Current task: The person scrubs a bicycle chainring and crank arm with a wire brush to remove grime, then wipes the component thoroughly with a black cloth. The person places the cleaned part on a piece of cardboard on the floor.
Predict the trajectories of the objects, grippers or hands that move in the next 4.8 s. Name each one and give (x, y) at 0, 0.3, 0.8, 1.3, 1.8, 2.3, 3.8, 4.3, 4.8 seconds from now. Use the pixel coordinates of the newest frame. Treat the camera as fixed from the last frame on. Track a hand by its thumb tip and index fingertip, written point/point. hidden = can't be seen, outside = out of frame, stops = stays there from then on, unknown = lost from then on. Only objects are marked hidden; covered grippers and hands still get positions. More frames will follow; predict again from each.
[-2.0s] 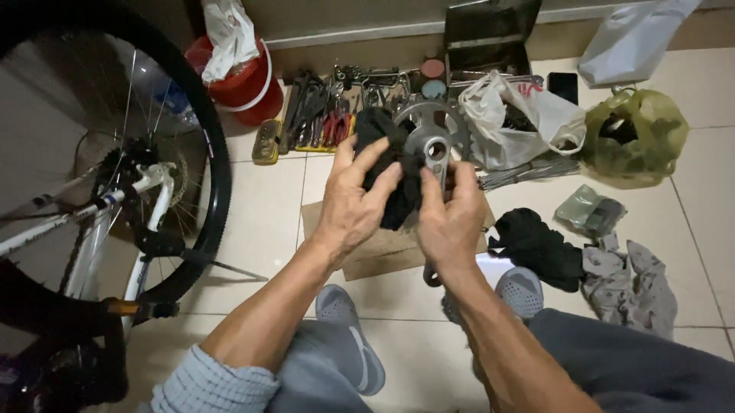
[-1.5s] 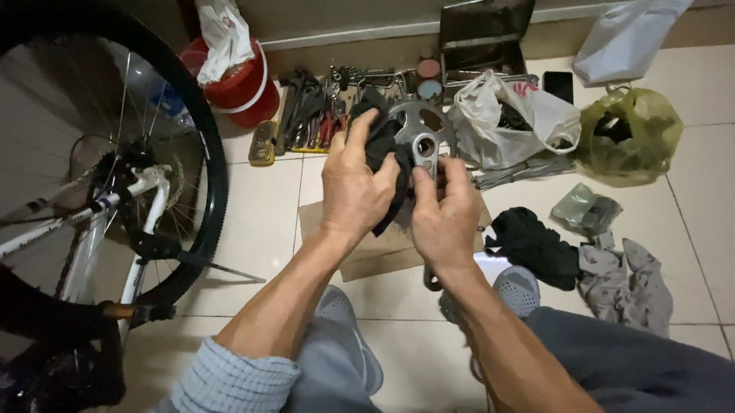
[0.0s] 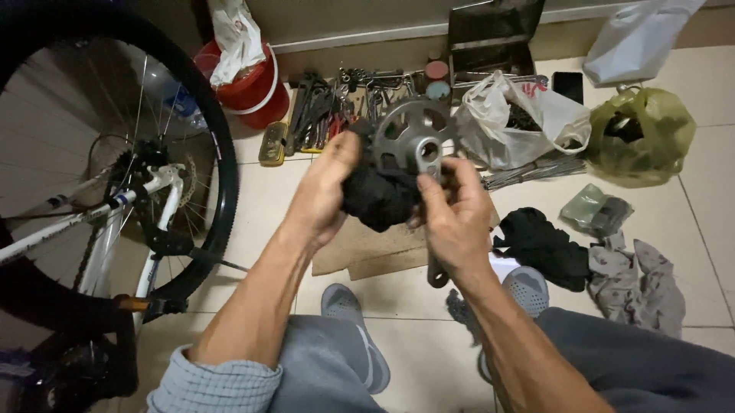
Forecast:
silver chainring with crank arm: (428, 156) (413, 160) (421, 164) (427, 181) (432, 188) (420, 209) (442, 209) (443, 185) (441, 220)
black wiping cloth: (377, 189) (378, 202) (381, 209) (393, 190) (390, 178) (343, 175) (415, 160) (412, 185) (426, 179)
left hand: (354, 134)/(366, 131) (378, 148)/(370, 146) (345, 132)/(383, 164) (358, 153)/(360, 142) (402, 183)/(386, 134) (348, 154)/(343, 143) (423, 171)/(417, 146) (445, 216)/(452, 195) (435, 186)/(429, 172)
right hand: (424, 177)/(427, 169) (414, 176)/(418, 162) (426, 176)/(428, 177) (441, 171)/(419, 188) (444, 176)/(430, 209) (439, 187)/(425, 222) (441, 191)/(397, 213) (435, 206)/(408, 218) (428, 203)/(412, 222)

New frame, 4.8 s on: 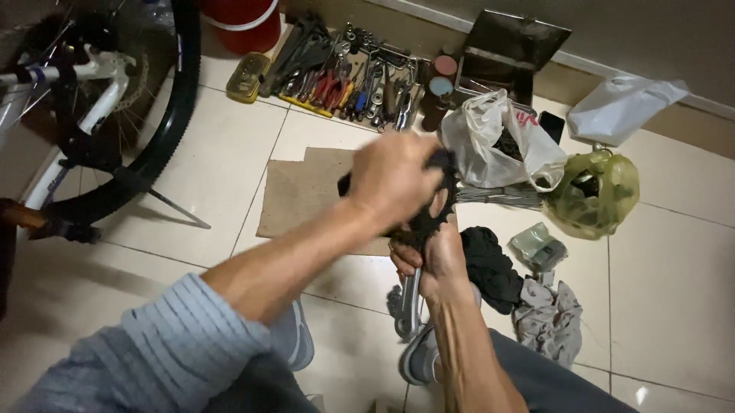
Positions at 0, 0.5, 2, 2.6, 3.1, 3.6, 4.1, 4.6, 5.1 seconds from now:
silver chainring with crank arm: (430, 218) (426, 214) (404, 205) (429, 190) (437, 160) (441, 178) (445, 181) (448, 185) (450, 185)
black wiping cloth: (431, 172) (418, 185) (348, 207) (420, 157) (430, 189) (398, 171) (428, 197) (388, 183) (371, 232)
left hand: (439, 182)/(436, 166) (432, 170)/(432, 160) (399, 157)/(391, 140) (421, 181)/(419, 152) (419, 215)/(444, 194) (399, 183)/(398, 160) (429, 224)/(431, 199) (396, 179)/(391, 172) (382, 190)/(370, 184)
right hand: (421, 197)/(399, 212) (421, 195)/(406, 218) (419, 220)/(398, 224) (421, 216)/(406, 198) (430, 221)/(424, 212) (445, 213)/(438, 203) (446, 210)/(435, 198) (448, 219)/(437, 230) (448, 221)/(430, 217)

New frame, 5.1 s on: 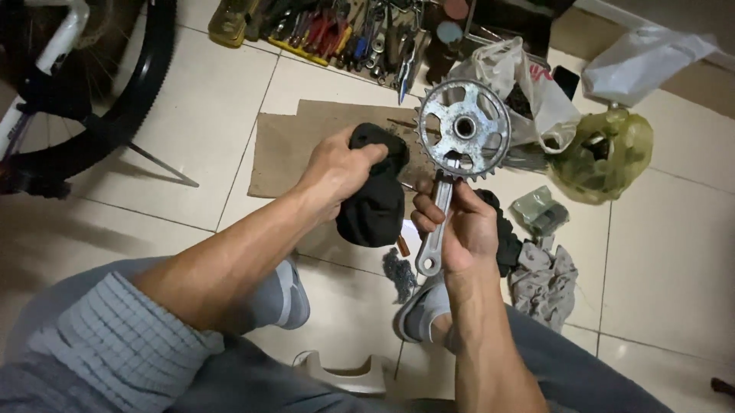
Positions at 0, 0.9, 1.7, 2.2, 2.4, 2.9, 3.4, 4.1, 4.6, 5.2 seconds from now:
silver chainring with crank arm: (462, 141) (406, 149) (382, 125) (390, 115) (397, 117) (400, 128) (382, 119) (390, 121) (396, 124) (382, 111)
black wiping cloth: (372, 193) (378, 227) (412, 198) (430, 206) (435, 210) (433, 216) (421, 215) (379, 203) (379, 206) (379, 212)
left hand: (386, 145)/(371, 138) (387, 184)/(394, 181) (370, 152)/(373, 149) (382, 141)/(375, 132) (383, 152)/(387, 146) (385, 147)/(395, 134) (366, 136)/(381, 126) (371, 144)/(385, 141) (383, 143)/(397, 138) (378, 125)/(392, 122)
right hand: (457, 181)/(437, 177) (415, 191)/(402, 195) (439, 192)/(443, 182) (472, 179)/(474, 172) (478, 174)/(480, 170) (473, 178)/(473, 173) (441, 197)/(443, 182) (361, 209)/(376, 161) (374, 198)/(375, 166) (371, 233)/(367, 209)

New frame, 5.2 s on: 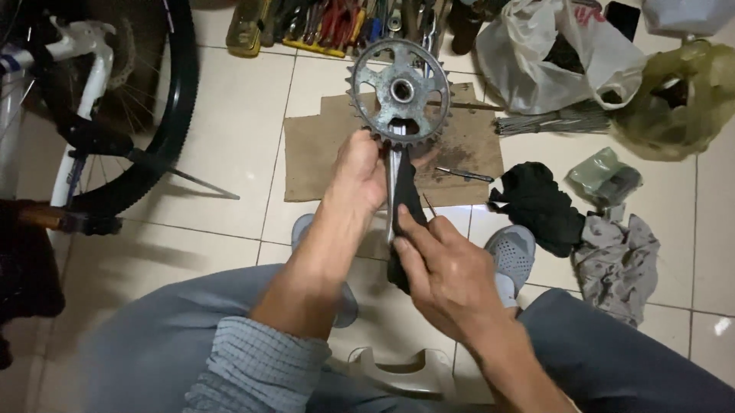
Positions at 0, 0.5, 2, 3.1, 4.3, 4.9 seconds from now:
silver chainring with crank arm: (400, 106) (381, 96) (365, 82) (413, 71) (496, 90) (523, 116)
black wiping cloth: (408, 218) (439, 231) (423, 220) (471, 211) (555, 144) (597, 98)
left hand: (397, 122)/(413, 116) (376, 118)/(395, 100) (360, 113)/(375, 107) (473, 131)/(460, 132) (487, 171)/(481, 173) (488, 189)/(486, 186)
right hand: (401, 243)/(394, 216) (435, 243)/(463, 185) (418, 187)/(433, 167) (448, 189)/(471, 180) (580, 85)/(615, 68) (615, 44)/(619, 49)

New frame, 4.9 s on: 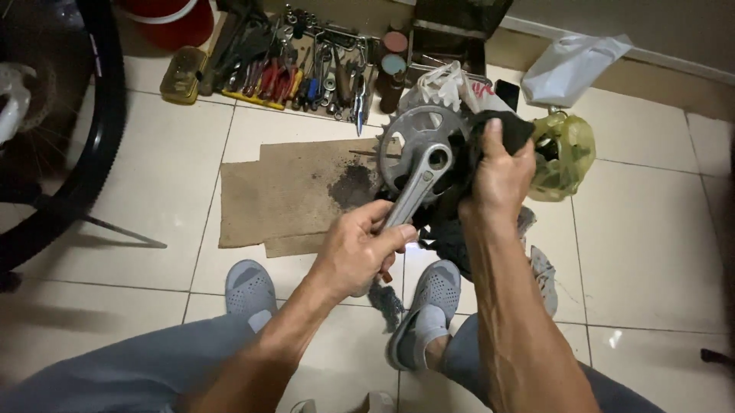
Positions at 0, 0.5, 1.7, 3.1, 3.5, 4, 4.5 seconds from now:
silver chainring with crank arm: (431, 168) (436, 181) (430, 194) (402, 173) (471, 166) (434, 184) (426, 185)
black wiping cloth: (485, 155) (466, 119) (441, 150) (411, 226) (385, 267) (376, 177) (359, 189)
left hand: (409, 226)/(408, 224) (409, 236)/(410, 227) (392, 245)/(398, 235) (404, 243)/(393, 224) (409, 294)/(387, 251) (394, 187)/(380, 178) (378, 182)/(369, 171)
right hand: (490, 117)/(495, 120) (450, 105)/(454, 91) (413, 168)/(409, 131) (387, 208)/(411, 209) (451, 183)/(458, 199) (418, 206)/(420, 208) (422, 203)/(423, 205)

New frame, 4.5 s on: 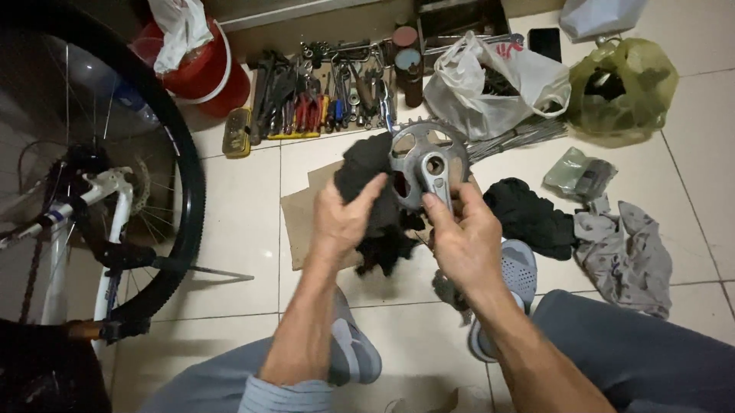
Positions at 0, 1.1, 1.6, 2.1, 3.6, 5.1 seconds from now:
silver chainring with crank arm: (434, 173) (460, 167) (461, 166) (443, 176) (460, 187) (460, 111)
black wiping cloth: (371, 195) (366, 190) (397, 224) (375, 211) (415, 226) (385, 215)
left hand: (386, 183)/(378, 175) (351, 167)/(350, 160) (373, 171)/(373, 192) (374, 181)/(375, 190) (415, 216)/(402, 225) (395, 180)/(374, 181)
right hand: (433, 193)/(438, 193) (449, 189)/(453, 192) (447, 188)/(450, 193) (435, 203)/(440, 201) (451, 206)/(458, 209) (478, 135)/(481, 116)

